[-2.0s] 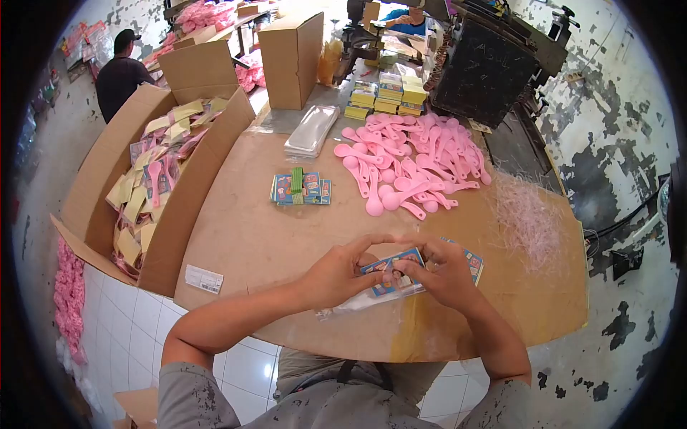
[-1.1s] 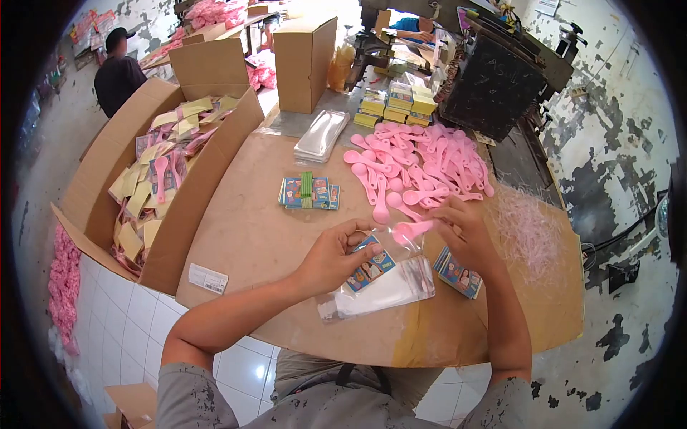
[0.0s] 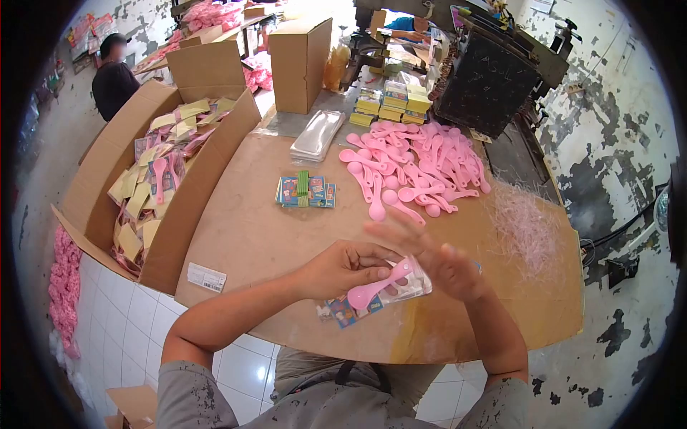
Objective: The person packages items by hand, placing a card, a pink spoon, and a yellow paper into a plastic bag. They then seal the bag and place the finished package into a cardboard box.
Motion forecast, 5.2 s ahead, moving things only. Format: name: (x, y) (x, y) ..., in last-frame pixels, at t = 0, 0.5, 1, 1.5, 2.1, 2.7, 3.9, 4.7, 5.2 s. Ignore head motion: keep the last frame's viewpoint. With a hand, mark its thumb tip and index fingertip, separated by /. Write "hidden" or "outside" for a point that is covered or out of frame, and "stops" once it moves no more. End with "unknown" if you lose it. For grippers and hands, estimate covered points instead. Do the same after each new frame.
blue picture card with yellow back: (352, 307) (361, 304) (371, 301) (367, 303) (382, 283) (385, 277) (388, 282) (388, 263) hidden
clear plastic bag: (365, 295) (388, 274) (375, 284) (374, 287) (386, 270) (385, 269) (388, 274) (388, 255) hidden
pink plastic spoon: (378, 285) (392, 274) (380, 276) (380, 267) (380, 259) (385, 253) (388, 251) (382, 223) hidden
left hand: (389, 273)/(403, 262) (381, 270)/(396, 238) (377, 265)/(392, 229) (381, 271)/(396, 235) (380, 250)/(391, 237) (378, 253)/(386, 241) (378, 251)/(389, 240) (374, 251)/(378, 239) (360, 229)/(357, 217)
right hand: (413, 257)/(387, 210) (417, 258)/(417, 249) (405, 246)/(403, 229) (426, 227)/(429, 221) (537, 237)/(538, 221) (407, 259)/(404, 247) (415, 256)/(412, 235) (421, 259)/(419, 236) (466, 269)/(469, 253)

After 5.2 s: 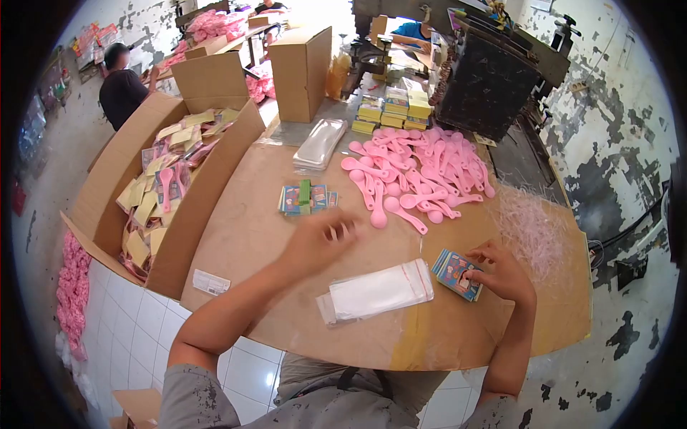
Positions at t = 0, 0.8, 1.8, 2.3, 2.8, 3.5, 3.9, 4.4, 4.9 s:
blue picture card with yellow back: (459, 275) (411, 288) (400, 277) (381, 268) (380, 276) (369, 303) (372, 301) (377, 297) (371, 303)
clear plastic bag: (378, 290) (374, 287) (385, 289) (364, 287) (369, 285) (365, 294) (375, 290) (378, 287) (373, 296)
pink plastic spoon: (405, 213) (405, 213) (405, 213) (403, 213) (420, 249) (367, 296) (388, 292) hidden hidden
left hand: (359, 236)/(356, 225) (378, 262)/(378, 254) (387, 280)/(396, 256) (377, 262)/(383, 242) (379, 264)/(387, 252) (382, 271)/(391, 265) (381, 274)/(391, 246) (378, 272)/(392, 250) (378, 282)/(385, 238)
right hand: (468, 276)/(471, 259) (422, 287)/(417, 275) (417, 271)/(416, 258) (416, 228)/(414, 210) (448, 240)/(440, 238) (409, 271)/(389, 239) (412, 269)/(407, 264) (408, 252)/(407, 235) (395, 257)/(395, 241)

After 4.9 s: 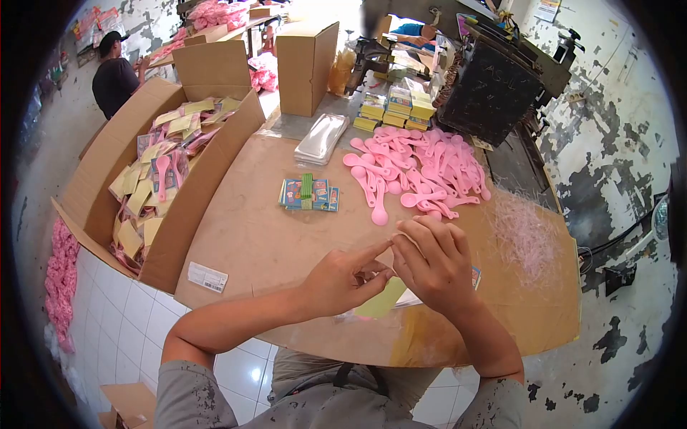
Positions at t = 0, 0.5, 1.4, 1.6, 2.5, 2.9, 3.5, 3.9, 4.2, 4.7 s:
blue picture card with yellow back: (381, 299) (384, 287) (400, 276) (399, 277) (403, 277) (401, 265) (395, 249) (189, 107) hidden hidden
clear plastic bag: (383, 292) (387, 279) (400, 278) (398, 279) (401, 279) (400, 271) (391, 257) (187, 112) hidden hidden
pink plastic spoon: hidden hidden (394, 300) (394, 301) (393, 304) (394, 295) (375, 285) hidden hidden hidden
left hand: (384, 279)/(392, 235) (380, 267)/(392, 237) (384, 258)/(393, 242) (384, 262)/(391, 252) (382, 263)/(391, 253) (382, 251)/(390, 228) (371, 247)/(373, 228) (260, 145)/(271, 135) (390, 283)/(394, 256) (382, 279)/(383, 265)
right hand: (403, 254)/(403, 238) (512, 245)/(510, 238) (408, 269)/(405, 253) (411, 266)/(407, 257) (415, 269)/(412, 255) (413, 276)/(412, 244) (453, 240)/(450, 231) (511, 260)/(508, 255) (548, 246)/(550, 233) (473, 274)/(475, 257)

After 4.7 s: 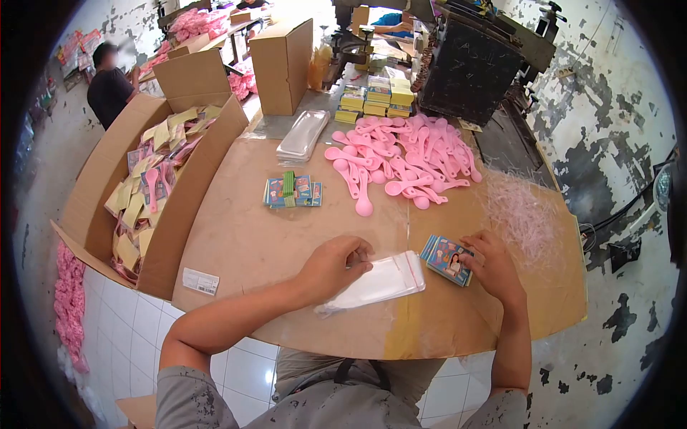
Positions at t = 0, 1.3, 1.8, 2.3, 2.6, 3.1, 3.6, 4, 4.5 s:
blue picture card with yellow back: (451, 261) (363, 242) (337, 265) (326, 255) (338, 258) (340, 264) (324, 276) (302, 280) (250, 288)
clear plastic bag: (374, 281) (362, 276) (356, 275) (350, 266) (355, 271) (352, 278) (350, 284) (366, 276) (364, 267)
pink plastic spoon: hidden hidden hidden (432, 191) (412, 225) (401, 236) (351, 288) (372, 277) hidden
left hand: (368, 271)/(368, 256) (369, 261)/(376, 233) (366, 257)/(374, 238) (363, 247)/(371, 233) (366, 254)/(373, 237) (366, 258)/(374, 247) (366, 260)/(378, 250) (359, 256)/(369, 227) (362, 257)/(371, 228)
right hand: (465, 259)/(465, 242) (402, 246)/(405, 222) (391, 255)/(391, 251) (455, 184)/(454, 177) (441, 202)/(438, 197) (428, 211)/(432, 204) (399, 245)/(390, 236) (395, 252)/(389, 244) (397, 220)/(397, 204)

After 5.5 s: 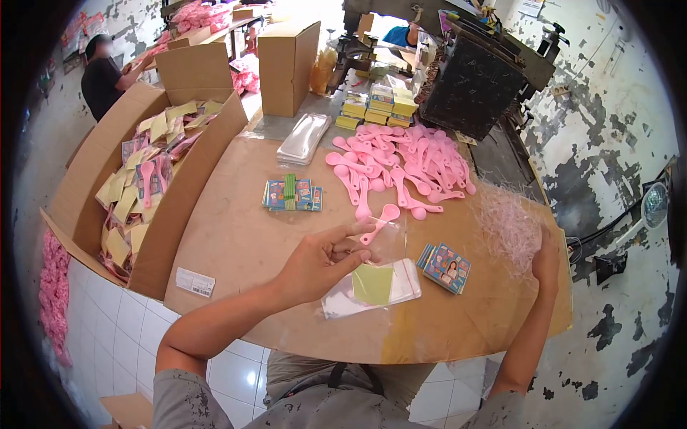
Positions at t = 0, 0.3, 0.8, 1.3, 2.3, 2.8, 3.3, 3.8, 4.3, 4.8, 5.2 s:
blue picture card with yellow back: (374, 283) (378, 277) (381, 277) (383, 280) (379, 251) hidden hidden hidden hidden hidden hidden
clear plastic bag: (378, 266) (382, 265) (381, 276) (383, 282) (377, 258) hidden hidden hidden hidden hidden hidden
blue picture card with yellow back: (447, 268) (447, 268) (447, 268) (447, 268) (447, 268) (447, 268) (454, 262) (432, 254) (404, 275) (363, 270) (356, 266)
clear plastic bag: (376, 292) (376, 292) (376, 292) (376, 292) (376, 292) (376, 292) (383, 284) (379, 285) (378, 290) (357, 281) (350, 279)
left hand: (364, 254)/(373, 228) (367, 253)/(375, 241) (367, 258)/(374, 249) (366, 258)/(374, 252) (353, 257)/(361, 242) (361, 257)/(359, 236) (372, 277)/(368, 266) (374, 266)/(373, 239) (378, 280)/(384, 250) (367, 264)/(372, 238) (366, 253)/(372, 233)
right hand: (536, 235)/(540, 218) (467, 251)/(468, 230) (405, 259)/(399, 252) (407, 263)/(401, 257) (414, 262)/(409, 241) (459, 260)/(460, 248) (457, 257)/(455, 249) (426, 255)/(425, 242) (405, 267)/(403, 254) (391, 271)/(386, 256) (388, 239)/(374, 231)

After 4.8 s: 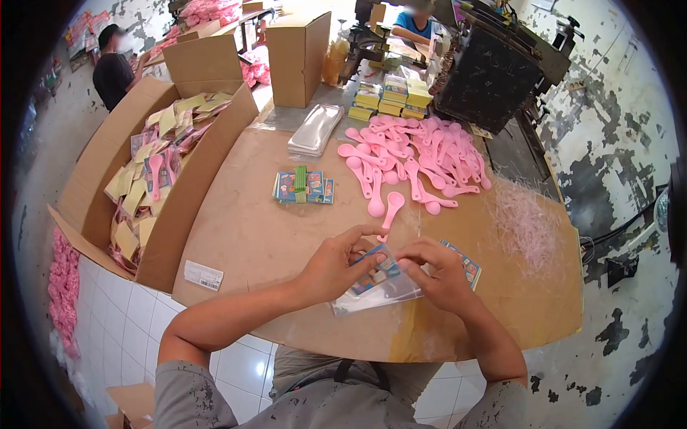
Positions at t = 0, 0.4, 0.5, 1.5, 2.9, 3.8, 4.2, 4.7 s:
blue picture card with yellow back: (372, 269) (368, 263) (368, 263) (371, 284) (379, 292) (367, 310) (375, 293) (385, 282)
clear plastic bag: (367, 279) (360, 276) (360, 274) (367, 286) (380, 281) (374, 298) (379, 282) (390, 278)
pink plastic spoon: (391, 212) (391, 223) (391, 227) (412, 232) hidden hidden hidden hidden
left hand: (378, 260)/(384, 233) (377, 249)/(384, 228) (376, 249)/(382, 227) (382, 257)/(390, 246) (381, 268)/(396, 238) (382, 283)/(395, 236) (379, 262)/(391, 232) (382, 256)/(389, 246)
right hand: (403, 268)/(398, 252) (400, 234)/(386, 225) (407, 232)/(397, 219) (429, 218)/(436, 198) (415, 254)/(417, 240) (405, 240)/(408, 229) (552, 233)/(551, 229) (528, 238)/(523, 228)

